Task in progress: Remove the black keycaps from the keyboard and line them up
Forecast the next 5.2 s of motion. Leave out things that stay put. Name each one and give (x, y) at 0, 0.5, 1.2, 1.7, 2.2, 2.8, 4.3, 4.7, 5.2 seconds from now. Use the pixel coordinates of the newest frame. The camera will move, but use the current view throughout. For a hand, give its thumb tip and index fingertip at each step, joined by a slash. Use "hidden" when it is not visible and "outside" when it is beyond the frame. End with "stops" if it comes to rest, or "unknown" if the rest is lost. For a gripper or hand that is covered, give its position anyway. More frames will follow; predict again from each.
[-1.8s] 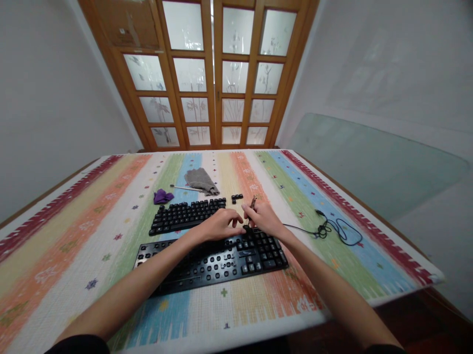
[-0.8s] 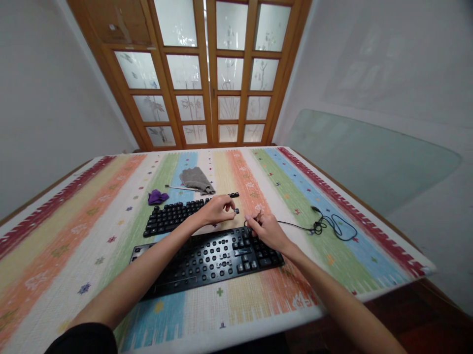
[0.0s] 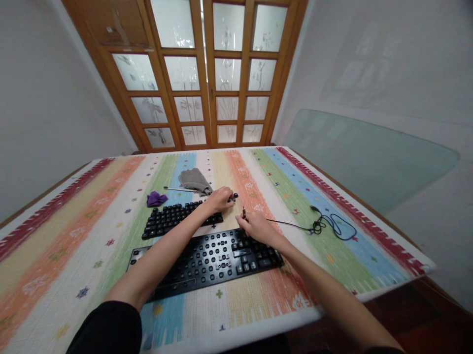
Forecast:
wire keycap puller: (244, 213) (250, 202) (253, 200) (253, 198) (253, 198) (254, 198) (261, 198) stops
black keycap: hidden (247, 222) (246, 222) (246, 215) (246, 215) (244, 209) (237, 200) stops
left hand: (231, 201)/(232, 201) (231, 202)/(232, 202) (232, 202)/(231, 202) (232, 202)/(232, 201) (232, 202)/(233, 201) (244, 213)/(243, 209) (235, 202)/(235, 202) stops
right hand: (237, 218)/(242, 231) (241, 205)/(244, 220) (243, 201)/(246, 215) (243, 199)/(246, 212) (243, 199)/(246, 211) (243, 197)/(246, 210) (250, 195)/(253, 208) stops

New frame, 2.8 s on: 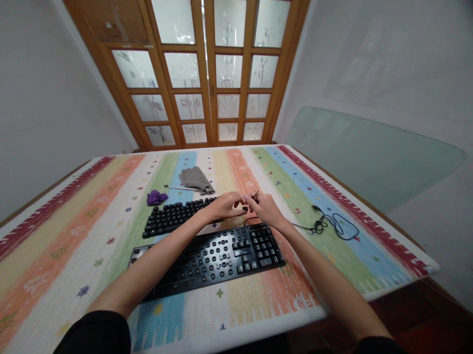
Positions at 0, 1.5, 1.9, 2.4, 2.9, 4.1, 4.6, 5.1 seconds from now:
wire keycap puller: (255, 197) (262, 197) (262, 197) (262, 198) (259, 196) (256, 208) (249, 230) (249, 234)
black keycap: (245, 208) (238, 199) stops
left hand: (244, 212)/(244, 208) (235, 201)/(236, 201) (236, 201)/(236, 200) (236, 202)/(235, 200) (229, 203)/(225, 203) (227, 203)/(224, 204) (224, 237)/(222, 236) (223, 243)/(222, 240)
right hand: (244, 196)/(247, 210) (251, 194)/(254, 207) (251, 195)/(255, 208) (251, 197)/(255, 209) (251, 194)/(255, 205) (243, 209)/(245, 221) (235, 231)/(244, 248) (237, 234)/(243, 250)

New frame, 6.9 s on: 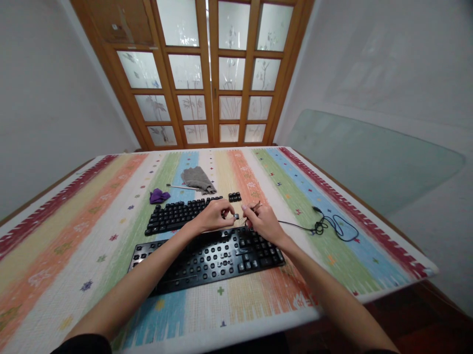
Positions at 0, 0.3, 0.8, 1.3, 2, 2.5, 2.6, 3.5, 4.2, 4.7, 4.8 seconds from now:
wire keycap puller: (254, 207) (259, 209) (256, 220) (256, 226) (258, 226) (248, 234) (247, 234) (250, 208) (261, 221) (263, 227) (263, 227)
black keycap: (236, 216) (232, 204) stops
black keycap: hidden hidden hidden hidden hidden hidden hidden (243, 229) (236, 202) stops
left hand: (232, 219)/(232, 217) (230, 208)/(230, 207) (228, 205)/(228, 205) (229, 205)/(228, 206) (228, 205)/(228, 205) (229, 225)/(229, 229) (230, 229)/(228, 233) (243, 235)/(242, 231) (235, 206)/(234, 205) stops
right hand: (242, 207)/(244, 221) (246, 207)/(249, 221) (243, 221)/(252, 237) (242, 226)/(250, 242) (245, 225)/(247, 238) (239, 232)/(243, 246) (237, 233)/(240, 245) (239, 209)/(244, 226) (249, 220)/(254, 237) (251, 226)/(253, 238) (251, 226)/(253, 239)

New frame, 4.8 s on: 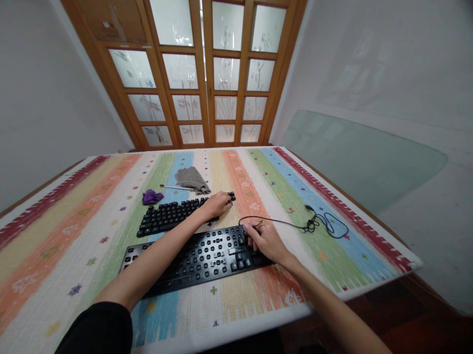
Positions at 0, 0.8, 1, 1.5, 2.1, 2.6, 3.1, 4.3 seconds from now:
wire keycap puller: (256, 226) (258, 224) (257, 227) (243, 228) (244, 209) (251, 207) (257, 207) (266, 207)
black keycap: hidden hidden hidden hidden (240, 230) (243, 228) (246, 223) (243, 215)
left hand: (230, 205)/(229, 205) (230, 205)/(229, 205) (230, 205)/(229, 205) (231, 231)/(229, 232) (239, 238)/(238, 232) (247, 238)/(244, 232) (246, 232)/(246, 229) (249, 221)/(245, 218)
right hand: (245, 225)/(247, 238) (247, 222)/(247, 234) (246, 224)/(247, 238) (236, 228)/(239, 239) (235, 212)/(240, 229) (240, 207)/(243, 225) (247, 203)/(245, 220) (266, 195)/(260, 206)

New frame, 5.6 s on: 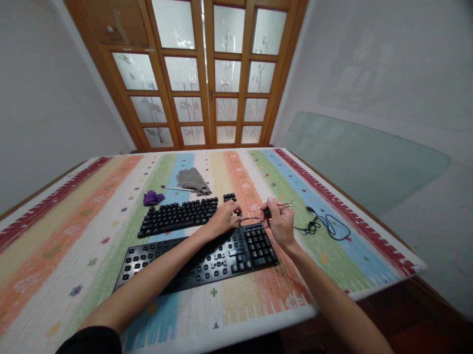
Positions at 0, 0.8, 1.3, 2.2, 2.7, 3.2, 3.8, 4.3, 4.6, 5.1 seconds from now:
wire keycap puller: (269, 210) (273, 212) (274, 214) (272, 217) (259, 221) (256, 243) (256, 246) (245, 250) (238, 231) (243, 232)
left hand: (242, 219)/(241, 216) (237, 209)/(237, 212) (236, 205)/(237, 208) (222, 223)/(221, 222) (216, 253)/(217, 253) (226, 274)/(227, 270) (228, 276)/(227, 272) (228, 276)/(226, 274) (228, 276)/(226, 274) (238, 262)/(235, 253)
right hand: (269, 199)/(262, 211) (272, 199)/(266, 212) (272, 201)/(266, 214) (269, 206)/(263, 219) (254, 212)/(251, 226) (248, 235)/(250, 252) (247, 240)/(247, 255) (232, 247)/(240, 262) (229, 233)/(237, 250) (233, 229)/(239, 248)

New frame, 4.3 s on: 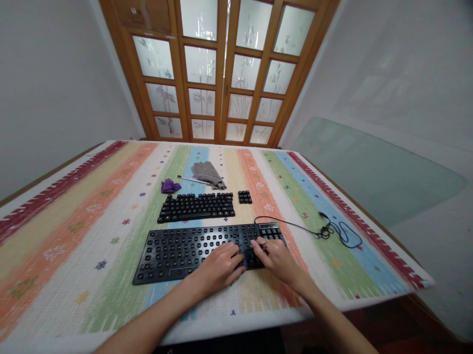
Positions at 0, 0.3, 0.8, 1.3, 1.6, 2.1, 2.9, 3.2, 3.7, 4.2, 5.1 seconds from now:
wire keycap puller: (263, 246) (257, 227) (264, 228) (269, 227) (270, 226) (273, 225) (279, 228) (279, 230) (280, 244) (277, 255) (265, 231)
black keycap: (256, 250) (256, 249) (257, 247) (258, 242) (257, 240) (252, 238) (248, 208) stops
left hand: (244, 268)/(241, 266) (244, 269)/(241, 266) (256, 256)/(253, 247) (257, 250)/(253, 248) (255, 250)/(252, 247) (255, 246)/(253, 243) (246, 209)/(243, 211) (246, 208)/(243, 210) (245, 212)/(242, 212) (249, 259)/(246, 258) (252, 266)/(251, 259)
right hand: (252, 241)/(257, 256) (248, 227)/(254, 245) (255, 225)/(258, 243) (256, 224)/(263, 243) (257, 224)/(263, 242) (260, 222)/(262, 239) (268, 224)/(268, 240) (268, 227)/(269, 242) (268, 238)/(270, 256) (267, 249)/(266, 267) (255, 230)/(260, 248)

